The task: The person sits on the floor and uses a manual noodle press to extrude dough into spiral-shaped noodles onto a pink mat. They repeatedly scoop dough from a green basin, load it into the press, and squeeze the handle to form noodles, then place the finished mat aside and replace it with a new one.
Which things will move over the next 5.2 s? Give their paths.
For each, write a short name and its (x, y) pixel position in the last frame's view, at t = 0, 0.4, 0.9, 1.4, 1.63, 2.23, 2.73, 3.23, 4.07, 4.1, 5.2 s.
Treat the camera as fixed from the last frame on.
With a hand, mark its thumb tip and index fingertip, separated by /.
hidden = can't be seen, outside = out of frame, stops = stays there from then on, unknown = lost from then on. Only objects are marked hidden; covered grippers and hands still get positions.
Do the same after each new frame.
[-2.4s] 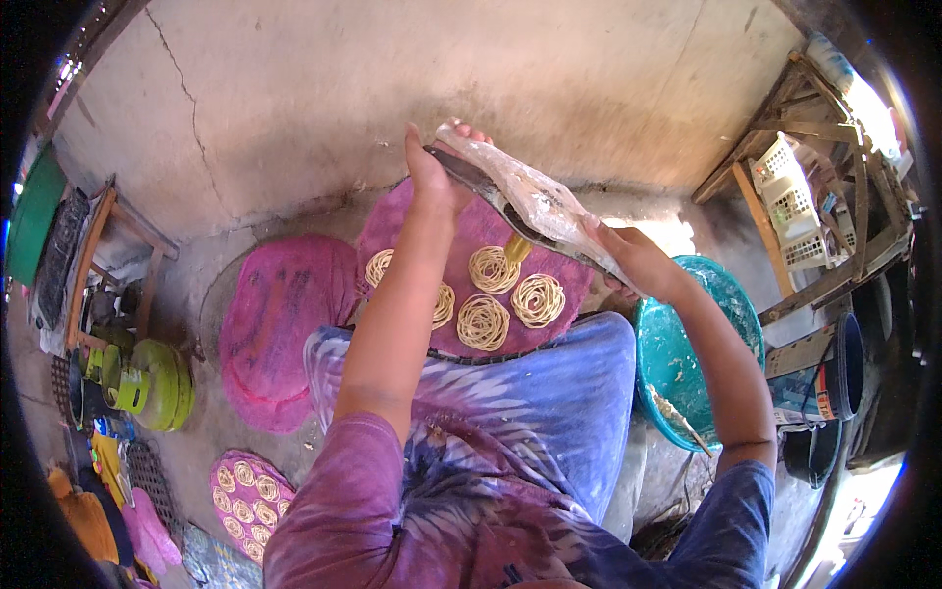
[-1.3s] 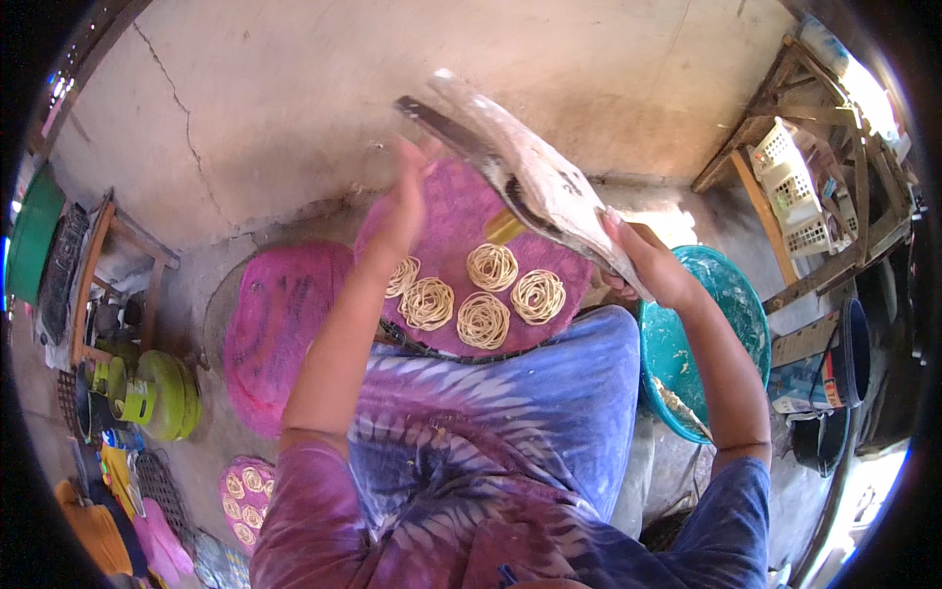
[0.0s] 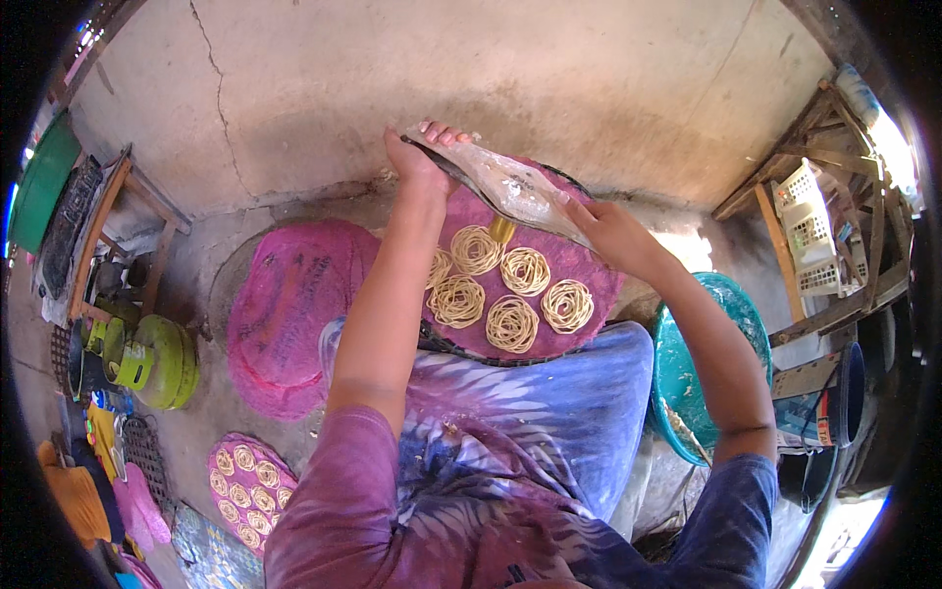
dark wooden press body with brass cylinder: (503, 216) (505, 207) (522, 193) (665, 308) (683, 348) (666, 332) (628, 343) (537, 490) (559, 349) (564, 346) (715, 295)
pale wooden press plunger: (515, 187) (521, 179) (543, 172) (702, 282) (709, 324) (689, 309) (658, 320) (522, 474) (739, 409) (741, 398) (722, 360)
round pink mat with noodle spirals: (512, 265) (512, 265) (512, 265) (512, 265) (512, 265) (493, 288) (516, 301) (525, 326) stops
dough-covered knife: (686, 433) (686, 433) (686, 433) (686, 433) (686, 433) (686, 433) (686, 433) (686, 433) (686, 433) (686, 433) (686, 411)
left hand: (389, 126)/(419, 131) (469, 163)/(494, 194) (476, 179)/(480, 195) (403, 269)/(390, 253) (486, 365)/(482, 359) (416, 360)/(422, 354) (436, 271)/(418, 231) (555, 469)/(583, 440) (591, 381)/(600, 364) (599, 376)/(607, 354) (725, 312)/(711, 304)
right hand: (562, 202)/(576, 233) (573, 204)/(573, 229) (589, 201)/(584, 223) (682, 338)/(646, 347) (673, 366)/(645, 394) (667, 359)/(637, 386) (658, 362)/(617, 399) (573, 409)/(554, 386) (824, 361)/(825, 359) (818, 367)/(816, 366) (680, 432)/(677, 429)

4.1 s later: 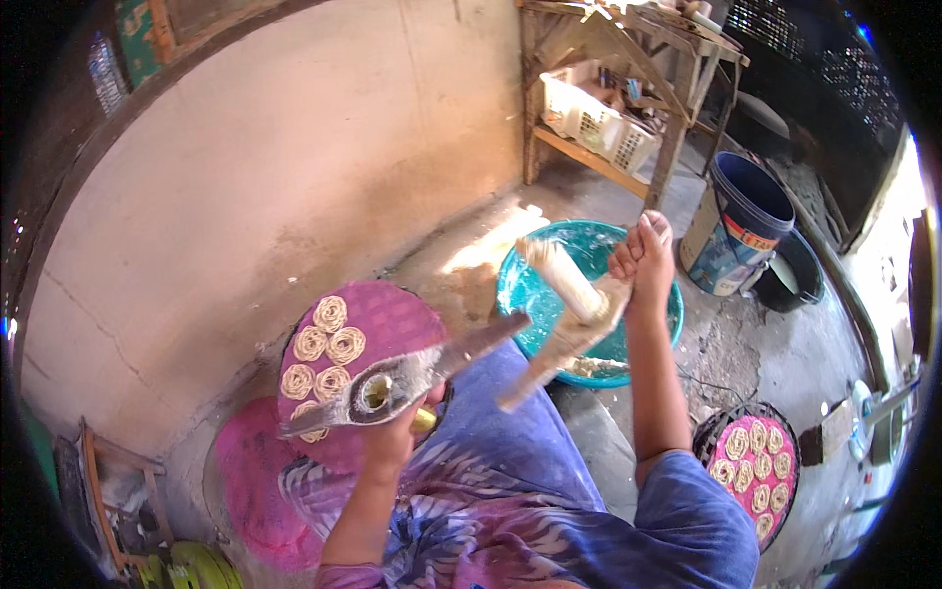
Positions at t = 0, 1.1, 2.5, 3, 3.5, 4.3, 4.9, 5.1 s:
dark wooden press body with brass cylinder: (380, 392) (426, 282) (341, 340) (305, 351) (304, 374) (171, 505) (240, 501) (241, 489)
pale wooden press plunger: (589, 312) (507, 310) (239, 420) (236, 446) (259, 488) (263, 516) (354, 546) (358, 542)
dough-covered knife: (601, 365) (587, 363) (403, 343) (343, 380) (264, 379) (445, 474) (423, 420) (449, 378)
left hand: (423, 394)/(423, 375) (457, 282)/(444, 286) (330, 334)/(310, 312) (315, 349)/(278, 319) (313, 390)/(276, 358) (194, 486)/(178, 471) (251, 510)/(256, 509) (249, 506)/(254, 503)
right hand: (642, 221)/(641, 223) (613, 367)/(611, 366) (432, 360)/(396, 335) (444, 365)/(389, 341) (396, 395)/(327, 359) (500, 464)/(466, 459) (485, 412)/(452, 403) (518, 381)/(485, 369)

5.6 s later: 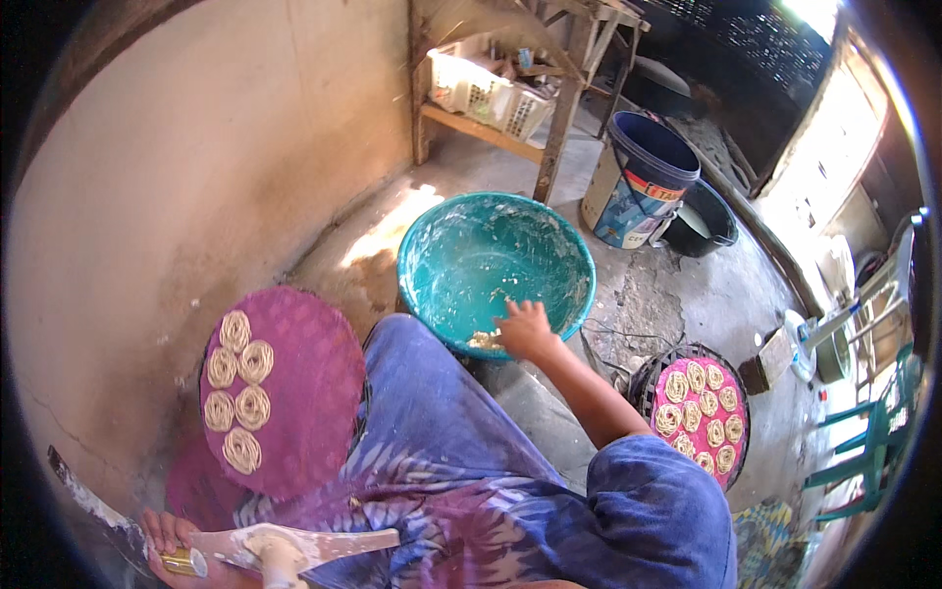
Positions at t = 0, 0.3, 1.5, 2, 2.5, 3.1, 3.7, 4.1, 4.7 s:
dark wooden press body with brass cylinder: (140, 545) (231, 398) hidden hidden (436, 465) (393, 531) (242, 428) (243, 440) (259, 453)
pale wooden press plunger: (280, 551) (389, 470) (422, 438) (402, 431) (393, 427) (415, 491) (225, 362) (217, 403) (227, 412)
dough-covered knife: (493, 339) (522, 337) stops
left hand: (150, 539)/(154, 520) (275, 451)/(245, 402) (496, 408)/(496, 375) (557, 393)/(564, 359) (456, 428)/(457, 388) (405, 542)/(403, 498) (111, 372)/(136, 320) (142, 428)/(143, 405) (145, 426)/(150, 411)
right hand: (491, 343)/(494, 329) (393, 406)/(361, 472) (455, 462)/(421, 383) (450, 432)/(465, 385) (459, 411)/(466, 384) (525, 503)/(477, 496) (303, 357)/(327, 417) (261, 401)/(292, 406) (283, 409)/(321, 426)

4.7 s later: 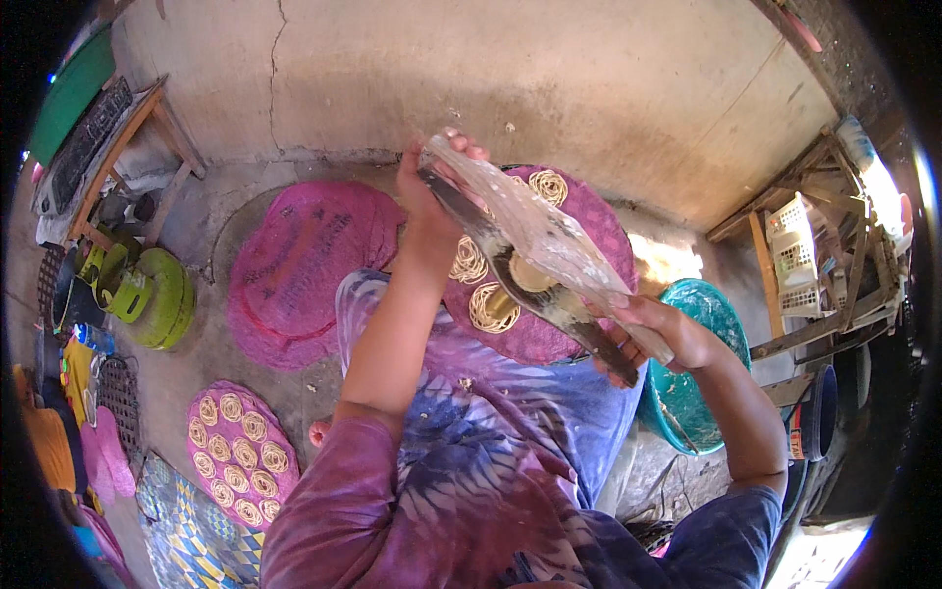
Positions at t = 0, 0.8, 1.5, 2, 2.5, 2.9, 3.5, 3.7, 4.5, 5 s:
dark wooden press body with brass cylinder: (523, 287) (551, 266) (582, 279) (565, 288) (571, 297) (599, 294) (607, 285) (619, 284) (579, 252) (574, 242)
pale wooden press plunger: (545, 236) (593, 241) (637, 249) (592, 255) (600, 266) (629, 270) (636, 268) (648, 268) (595, 222) (590, 211)
left hand: (416, 139)/(446, 139) (512, 246)/(512, 268) (439, 105)/(527, 113) (470, 144)/(513, 156) (464, 142)/(505, 154) (546, 173)/(571, 203) (560, 268)/(558, 273) (544, 303)/(545, 280) (492, 118)/(523, 132) (485, 102)/(507, 117)
right hand: (613, 297)/(592, 331) (645, 315)/(603, 320) (696, 359)/(633, 348) (651, 303)/(627, 346) (660, 310)/(638, 354) (679, 326)/(653, 358) (681, 325)/(649, 354) (686, 327)/(653, 354) (640, 253)/(623, 288) (643, 241)/(634, 290)

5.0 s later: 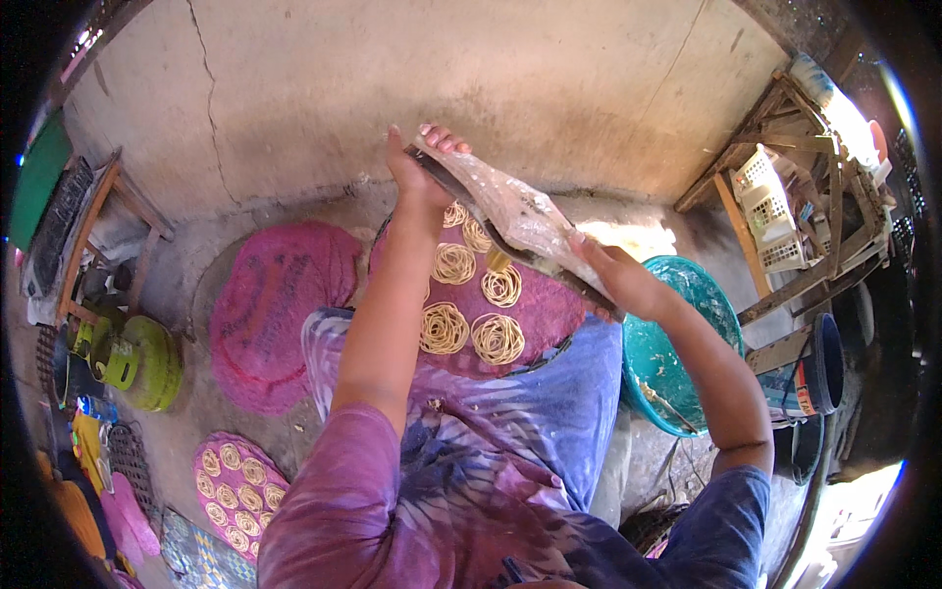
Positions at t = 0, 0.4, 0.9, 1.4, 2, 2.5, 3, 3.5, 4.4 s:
dark wooden press body with brass cylinder: (506, 249) (537, 255) (545, 246) (571, 244) (556, 283) (553, 286) (589, 282) (588, 268) (635, 323)
pale wooden press plunger: (518, 214) (555, 226) (564, 220) (594, 225) (571, 254) (572, 260) (609, 262) (607, 250) (663, 325)
left hand: (397, 125)/(420, 136) (442, 132)/(471, 145) (521, 221)/(518, 246) (509, 258)/(506, 214) (459, 169)/(489, 182) (456, 156)/(484, 178) (522, 176)/(562, 200) (569, 250)/(554, 263) (553, 279)/(554, 244)
right hand: (579, 234)/(583, 285) (605, 251)/(599, 295) (615, 257)/(603, 296) (642, 266)/(622, 305) (619, 270)/(621, 328) (625, 283)/(625, 336) (657, 292)/(643, 329) (653, 286)/(637, 319) (654, 370)/(612, 368)

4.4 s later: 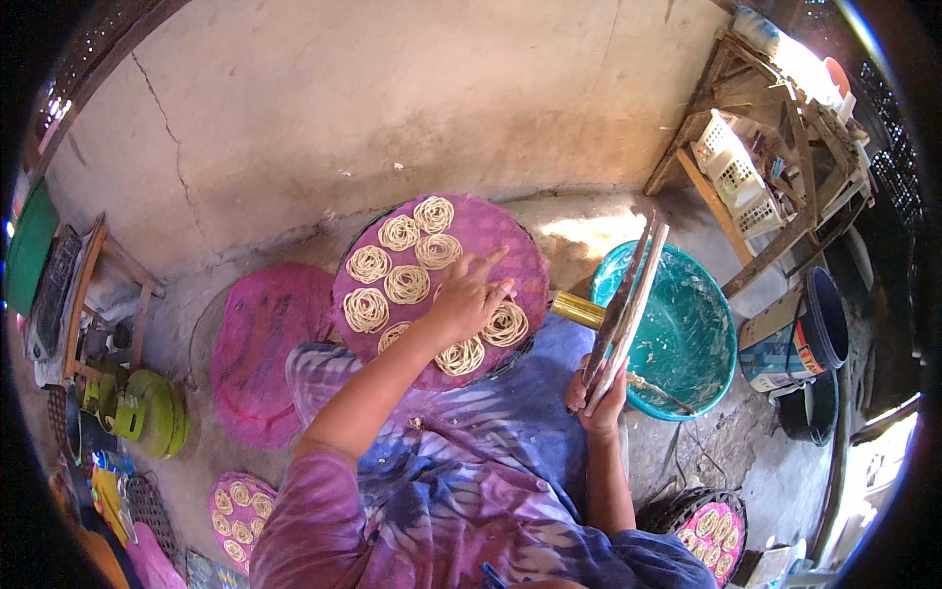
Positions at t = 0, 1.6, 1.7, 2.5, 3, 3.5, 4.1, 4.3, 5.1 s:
dark wooden press body with brass cylinder: (603, 315) (452, 396) (454, 397) (494, 399) (499, 404) (490, 332) (604, 240) (589, 226) (564, 237)
pale wooden press plunger: (633, 312) (470, 360) (453, 392) (530, 343) (566, 332) (643, 284) (642, 306) (636, 300) (625, 305)
dough-covered knife: (659, 392) (659, 392) (659, 392) (659, 392) (659, 392) (659, 392) (645, 376) (653, 380) (642, 366)
left hand: (508, 285)/(506, 251) (459, 402)/(463, 376) (470, 423)/(482, 401) (514, 433)/(522, 397) (521, 439)/(528, 400) (524, 335)/(515, 292) (634, 273)/(629, 237) (610, 258)/(610, 226) (587, 258)/(589, 232)
right hand: (632, 359)/(586, 364) (554, 391)/(528, 404) (532, 409)/(518, 415) (510, 352)/(523, 298) (553, 318)/(564, 269) (711, 304)/(699, 306) (670, 393)/(665, 390) (674, 396)/(669, 395) (658, 382)/(648, 375)

